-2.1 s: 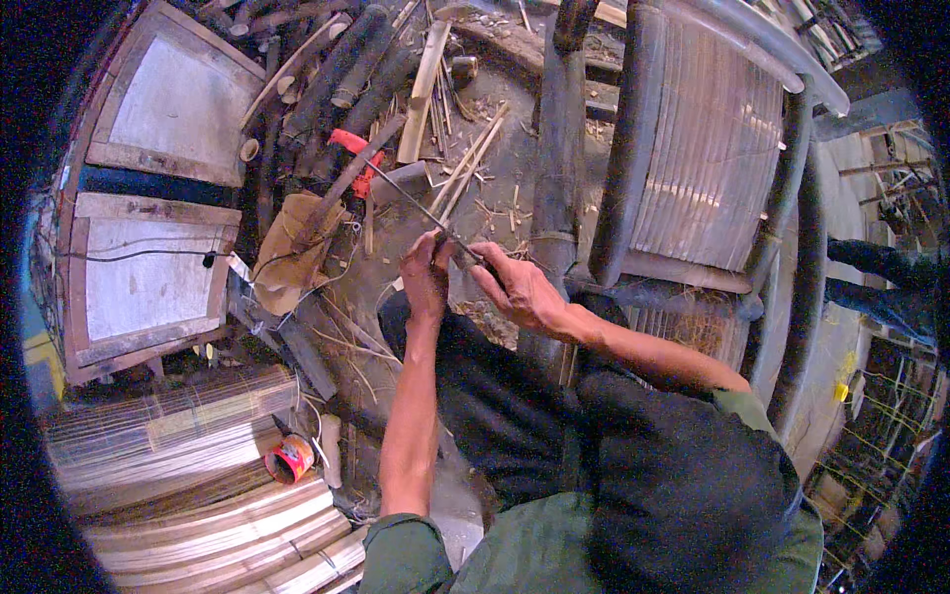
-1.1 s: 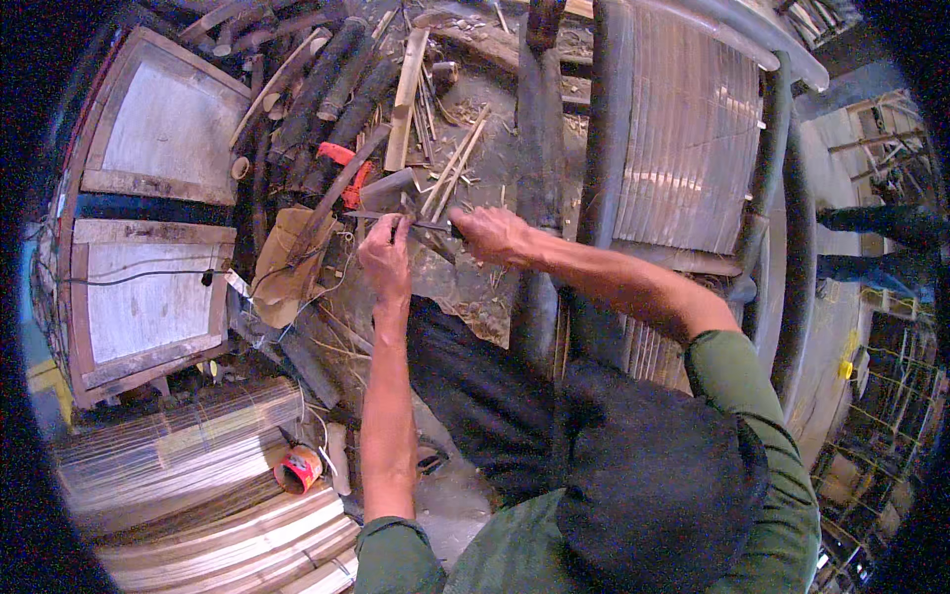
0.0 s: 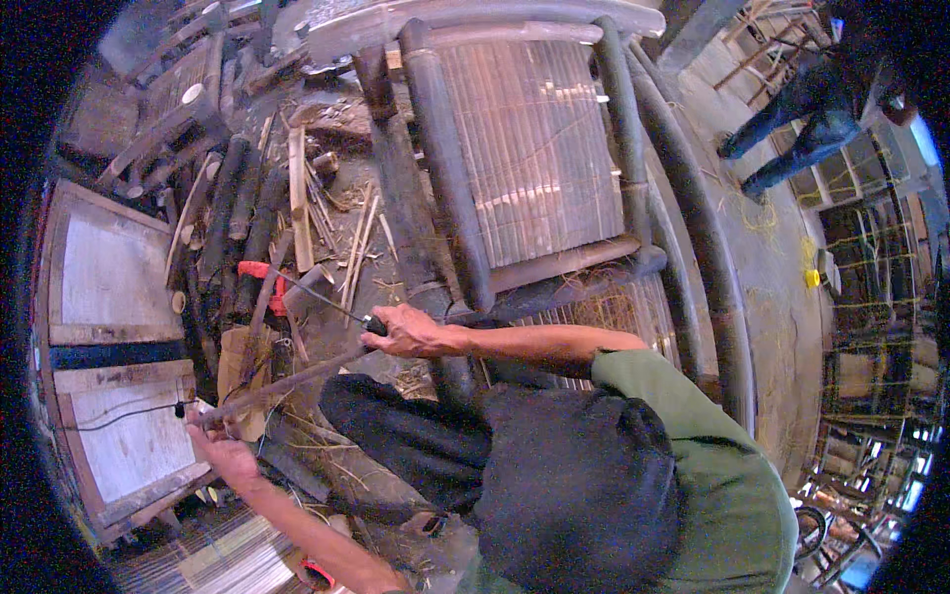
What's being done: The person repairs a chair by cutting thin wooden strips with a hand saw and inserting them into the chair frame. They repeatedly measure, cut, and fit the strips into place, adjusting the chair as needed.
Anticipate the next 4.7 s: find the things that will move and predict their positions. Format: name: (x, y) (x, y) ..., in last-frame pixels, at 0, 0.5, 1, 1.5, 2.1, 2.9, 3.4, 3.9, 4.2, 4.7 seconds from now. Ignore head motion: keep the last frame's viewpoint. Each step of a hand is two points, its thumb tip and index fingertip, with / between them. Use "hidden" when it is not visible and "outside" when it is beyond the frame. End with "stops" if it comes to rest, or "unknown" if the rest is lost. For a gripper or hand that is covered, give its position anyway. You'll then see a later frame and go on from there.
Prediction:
machete with dark handle: (335, 306) (328, 292) (347, 377) (332, 226) (326, 368) (298, 314) (313, 354) (255, 287) (308, 391) (275, 235)
thin bamboo strip with one dark face: (285, 385) (244, 366) (332, 351) (369, 416) (304, 409) (269, 413) (322, 413) (336, 451) (309, 434) (324, 423)
left hand: (196, 423)/(202, 405) (273, 382)/(275, 368) (360, 383)/(356, 373) (410, 469)/(400, 446) (314, 437)/(335, 440) (283, 400)/(273, 383) (354, 438)/(337, 417) (346, 472)/(354, 457) (313, 451)/(310, 425) (319, 426)/(303, 404)
right hand: (361, 340)/(376, 326) (393, 318)/(379, 292) (386, 337)/(384, 327) (378, 212)/(385, 206) (364, 315)/(363, 305) (353, 325)/(344, 311) (349, 304)/(349, 302) (305, 273)/(303, 261) (347, 355)/(336, 346) (329, 262)/(330, 253)

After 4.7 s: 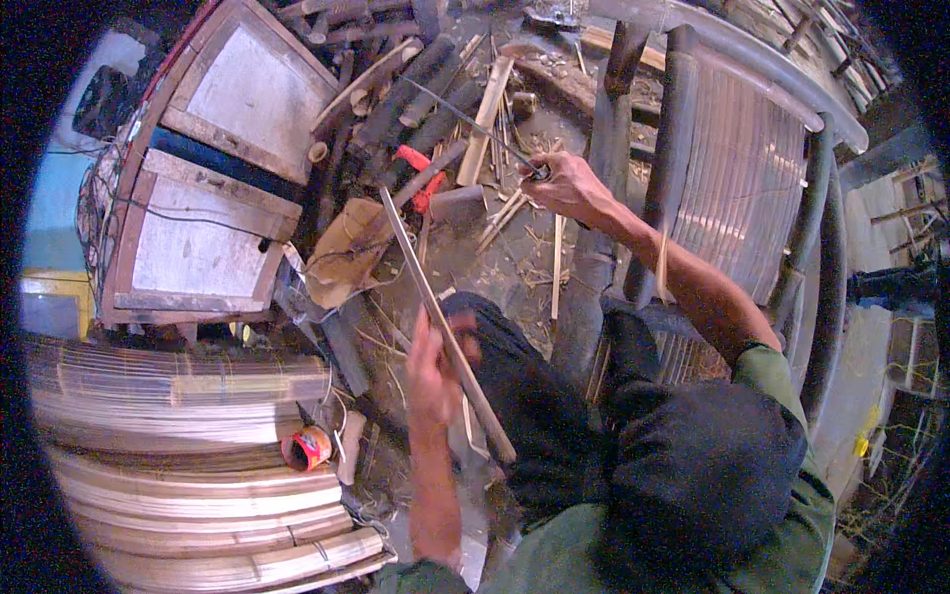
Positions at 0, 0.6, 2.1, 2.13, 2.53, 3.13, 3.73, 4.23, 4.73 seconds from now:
machete with dark handle: (487, 134) hidden (493, 231) (493, 231) (489, 231) (495, 226) (501, 264) (471, 269) (527, 239)
thin bamboo strip with one dark face: (442, 327) (447, 245) (501, 259) (501, 260) (497, 260) hidden hidden (475, 240) (511, 126)
left hand: (440, 327)/(428, 299) (457, 246)/(457, 241) (510, 253)/(506, 256) (510, 253)/(506, 256) (507, 253)/(505, 254) (465, 240)/(453, 227) (495, 209)/(490, 187) (457, 294)/(463, 287) (502, 276)/(516, 288)
right hand: (529, 185)/(529, 179) (575, 255)/(571, 217) (537, 274)/(529, 261) (536, 275)/(528, 262) (530, 275)/(524, 262) (532, 273)/(526, 255) (522, 302)/(524, 296) (522, 294)/(507, 258) (598, 206)/(596, 191)

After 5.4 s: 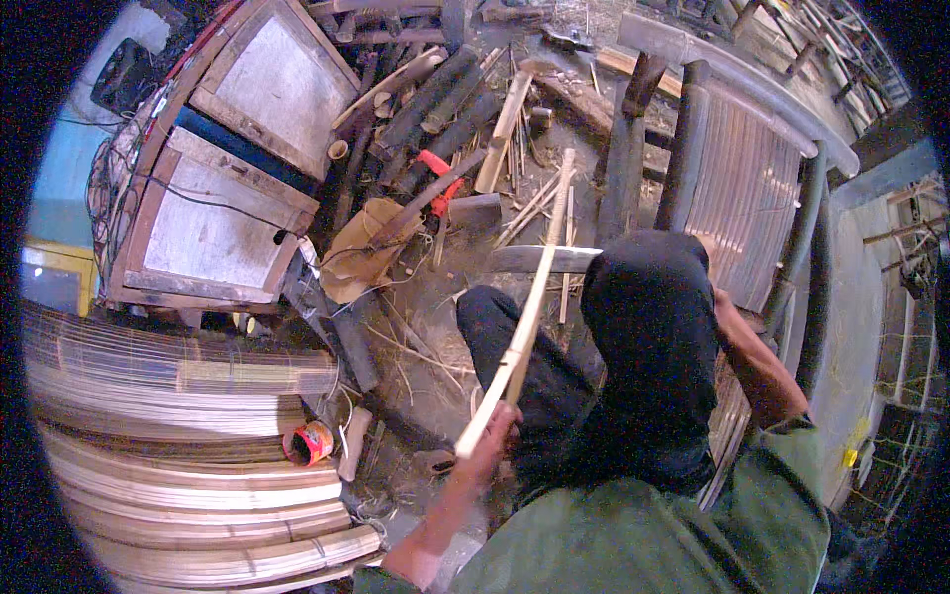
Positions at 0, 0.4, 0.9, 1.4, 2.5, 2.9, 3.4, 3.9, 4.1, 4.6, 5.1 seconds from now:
machete with dark handle: (572, 260) (514, 217) (472, 299) (546, 193) (471, 285) (539, 127) (502, 186) (463, 228) (474, 258) (462, 271) (556, 142)
thin bamboo strip with one dark face: (531, 327) (478, 266) (488, 277) (512, 309) (473, 270) (478, 330) (476, 298) (488, 324) (439, 358) (435, 302) (472, 384)
left hand: (504, 403)/(514, 411) (479, 324)/(493, 329) (486, 363)/(498, 377) (491, 392)/(497, 410) (484, 322)/(491, 311) (485, 398)/(493, 382) (475, 358)/(481, 336) (453, 416)/(468, 401) (436, 388)/(450, 365) (444, 302)/(438, 280) (481, 417)/(479, 392)
right hand: (643, 253)/(645, 244) (576, 231)/(581, 218) (546, 246)/(546, 236) (575, 218)/(575, 213) (521, 262)/(522, 255) (581, 167)/(587, 155) (555, 211)/(559, 203) (525, 226)/(527, 211) (528, 269)/(537, 256) (520, 270)/(524, 255) (583, 189)/(586, 182)

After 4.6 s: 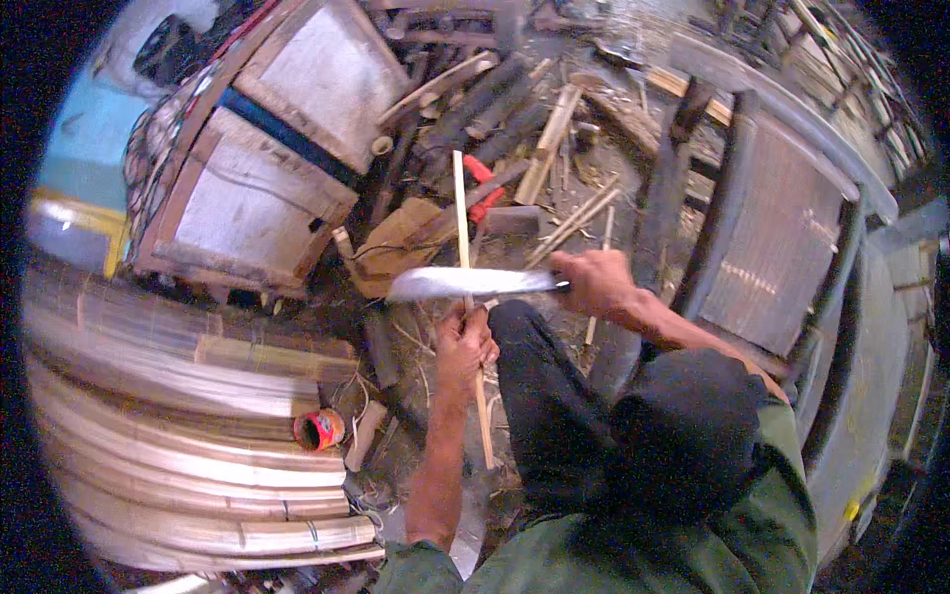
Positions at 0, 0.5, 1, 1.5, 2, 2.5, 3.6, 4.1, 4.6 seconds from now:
machete with dark handle: (502, 281) (609, 161) (511, 249) (703, 294) (707, 421) (705, 432) stops
thin bamboo strip with one dark face: (471, 309) (496, 395) (483, 338) (490, 383) (735, 203) (803, 245) (831, 253) (829, 258) (837, 265)
left hand: (480, 310)/(477, 287) (499, 430)/(502, 404) (484, 363)/(498, 345) (467, 341)/(480, 345) (745, 219)/(738, 211) (808, 278)/(804, 273) (836, 243)/(840, 219) (831, 236)/(852, 210) (828, 231)/(858, 219)
right hand: (560, 288)/(567, 273) (632, 213)/(637, 205) (582, 248)/(580, 240) (724, 347)/(735, 332) (707, 461)/(724, 456) (770, 438)/(780, 433) (813, 328)/(821, 322) (818, 269)/(816, 283) (828, 277)/(821, 293)

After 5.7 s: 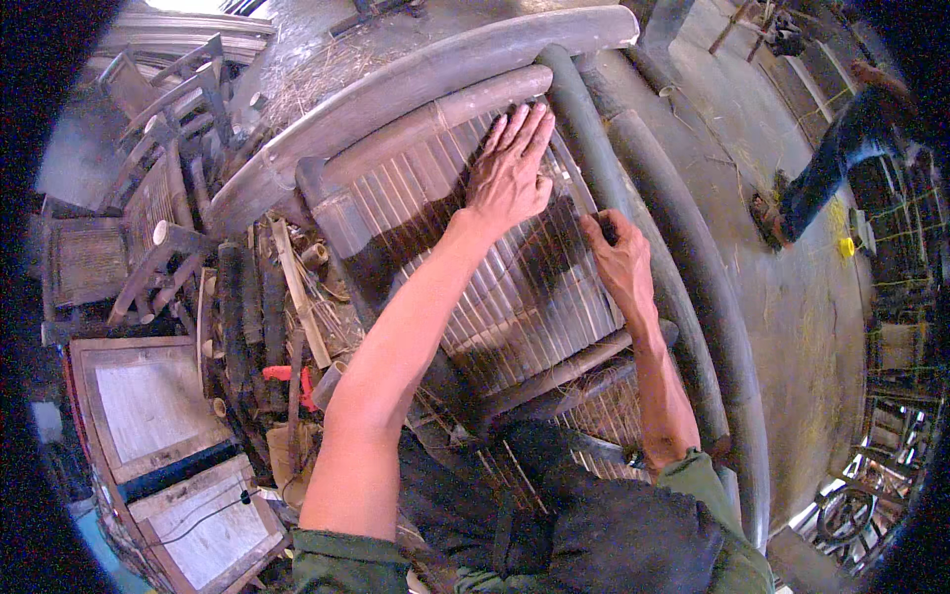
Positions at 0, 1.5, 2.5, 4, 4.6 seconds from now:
thin bamboo strip with one dark face: (582, 200) (593, 221) (583, 217) (587, 225) (587, 225)
thin copper tying wire: hidden hidden hidden (675, 334) (631, 308)
left hand: (544, 174)/(552, 114) (587, 239)/(592, 229) (582, 234)/(580, 227) (576, 411)/(582, 388) (591, 294)/(584, 294)
right hand: (594, 219)/(599, 228) (596, 279)/(598, 263) (589, 318)/(601, 299) (708, 374)/(698, 379) (722, 311)/(706, 323)

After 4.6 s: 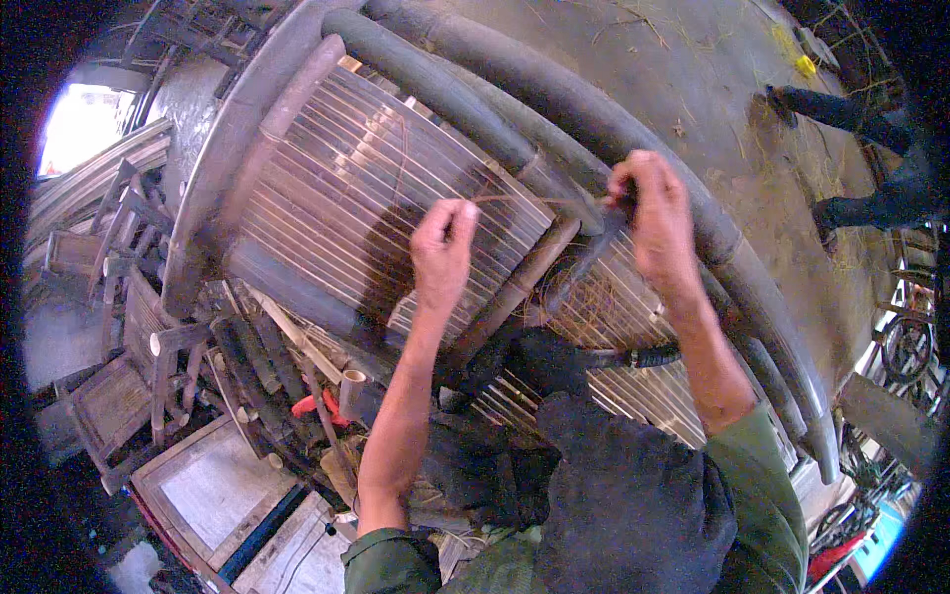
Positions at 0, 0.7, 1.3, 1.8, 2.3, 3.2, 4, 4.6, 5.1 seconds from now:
thin copper tying wire: (534, 199) (504, 153) (498, 171) (496, 182) (493, 186) (497, 181) (489, 162) (486, 150) (511, 176)
left hand: (485, 203)/(483, 207) (485, 179)/(481, 184) (500, 181)/(492, 186) (499, 189)/(492, 195) (495, 195)/(491, 188) (486, 186)/(485, 177) (485, 172)/(480, 158) (481, 152)/(475, 146) (498, 185)/(490, 188)
right hand: (647, 159)/(635, 180) (575, 208)/(582, 207) (565, 150)/(557, 151) (530, 119)/(511, 143) (526, 115)/(508, 142) (504, 102)/(487, 135) (493, 91)/(476, 130) (489, 89)/(468, 129) (547, 158)/(541, 161)

